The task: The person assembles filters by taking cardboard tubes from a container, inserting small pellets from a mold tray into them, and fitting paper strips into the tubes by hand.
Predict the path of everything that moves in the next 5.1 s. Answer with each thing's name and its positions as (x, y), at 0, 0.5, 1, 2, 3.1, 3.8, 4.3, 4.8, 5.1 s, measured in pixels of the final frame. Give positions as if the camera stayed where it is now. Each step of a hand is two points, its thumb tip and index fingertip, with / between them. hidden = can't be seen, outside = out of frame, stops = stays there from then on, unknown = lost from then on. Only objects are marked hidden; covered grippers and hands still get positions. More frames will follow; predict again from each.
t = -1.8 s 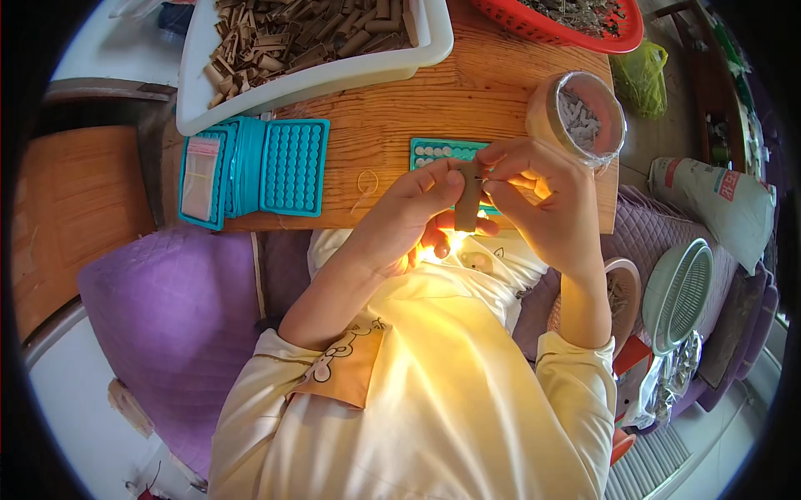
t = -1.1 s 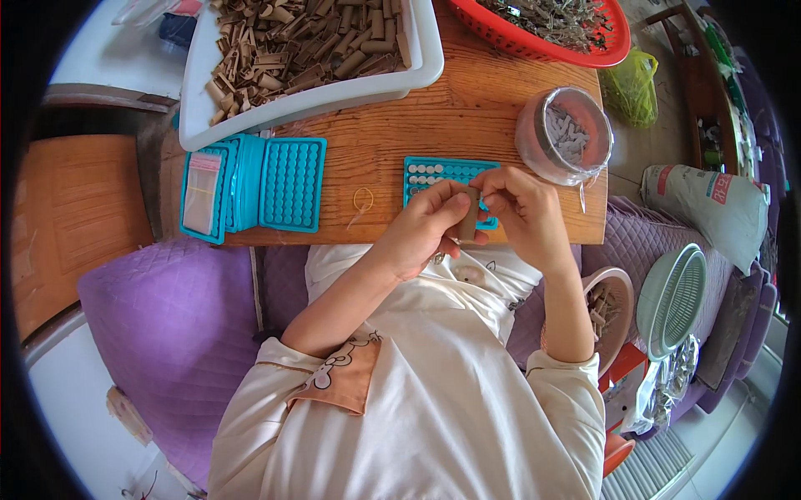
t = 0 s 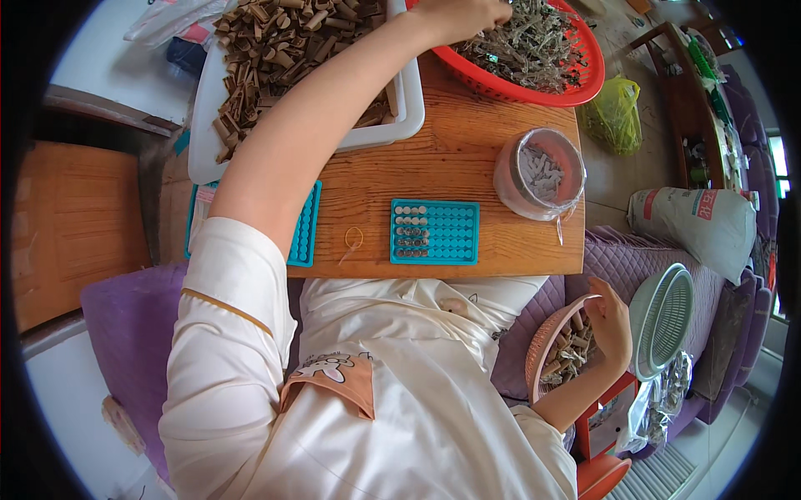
brown half-tube casing with compartments: hidden hidden hidden (284, 155) (292, 187) (304, 202) (346, 200) (353, 211) (379, 218)
silver wire light bundle with circuit board: hidden (287, 64) (278, 220) (297, 241) (317, 261) hidden hidden hidden hidden
left hand: (490, 19)/(492, 18) (167, 15)/outside (232, 208)/(227, 190) (255, 171)/(254, 152) (287, 195)/(308, 166) (289, 203)/(311, 173) (311, 189)/(346, 176) (331, 209)/(360, 182) (369, 213)/(394, 197)
right hand: (590, 303)/(594, 280) (546, 194)/(540, 177) (260, 107)/(265, 98) (292, 174)/(294, 159) (309, 202)/(310, 199) (365, 214)/(369, 211) (383, 225)/(390, 202) (402, 242)/(411, 214) (417, 243)/(417, 194)

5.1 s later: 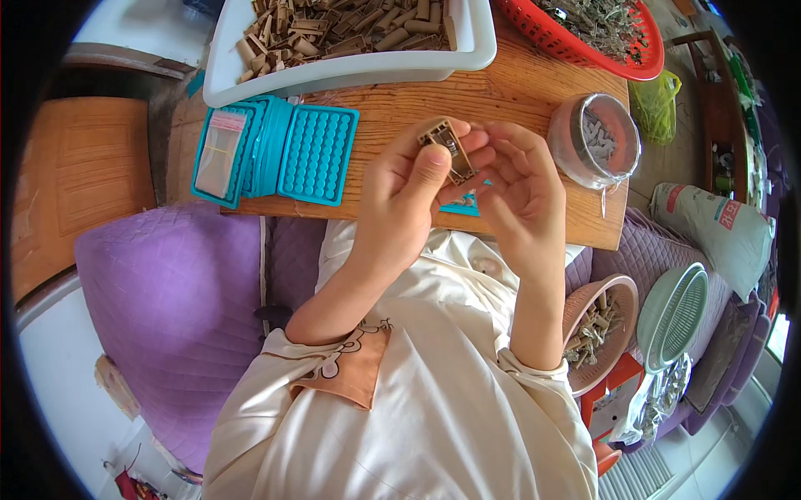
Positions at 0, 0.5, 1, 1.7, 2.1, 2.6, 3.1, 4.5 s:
brown half-tube casing with compartments: (447, 150) (466, 156) (417, 159) (428, 189) (415, 192) (421, 198) (416, 193) (404, 189)
left hand: (438, 141)/(463, 129) (475, 164)/(481, 151) (418, 151)/(424, 131) (432, 188)/(441, 168) (419, 182)/(430, 171) (424, 191)/(437, 178) (419, 185)/(435, 178) (410, 201)/(422, 182)
right hand: (482, 186)/(489, 130) (470, 181)/(473, 146) (490, 157)/(496, 142) (463, 175)/(467, 163) (484, 161)/(485, 146) (456, 184)/(459, 172) (473, 184)/(479, 166) (426, 185)/(423, 147)

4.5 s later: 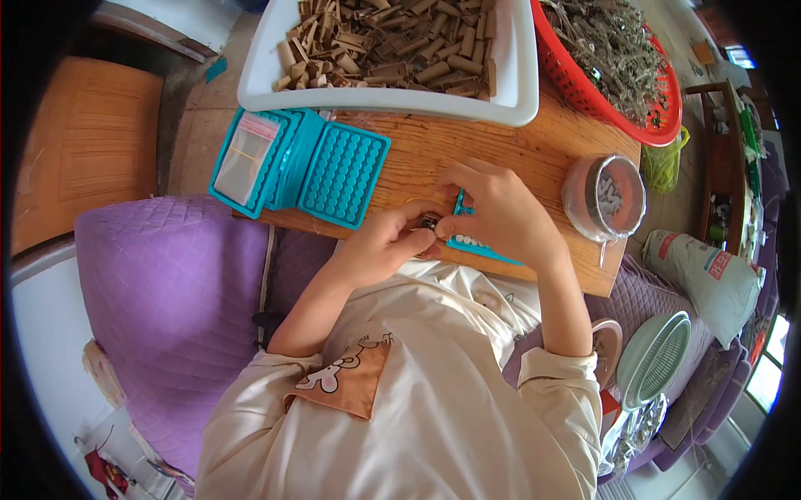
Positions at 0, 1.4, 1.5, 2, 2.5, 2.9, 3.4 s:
brown half-tube casing with compartments: (428, 225) (427, 186) (442, 191) (464, 207) (490, 218) (506, 225) (493, 214)
brown half-tube cover: hidden (502, 170) (483, 199) (473, 208) (497, 222) (513, 229) (500, 219)
silver wire light bundle with circuit board: hidden (417, 156) (435, 154) (438, 175) (477, 176) (506, 177) hidden
left hand: (432, 238)/(445, 221) (415, 181)/(423, 148) (436, 197)/(442, 159) (472, 222)/(473, 184) (497, 225)/(504, 211) (516, 248)/(518, 211) (496, 227)/(507, 207)
right hand: (451, 226)/(454, 190) (508, 194)/(520, 170) (475, 221)/(488, 193) (457, 232)/(470, 214) (466, 236)/(476, 225) (607, 183)/(605, 174) (616, 182)/(615, 176)

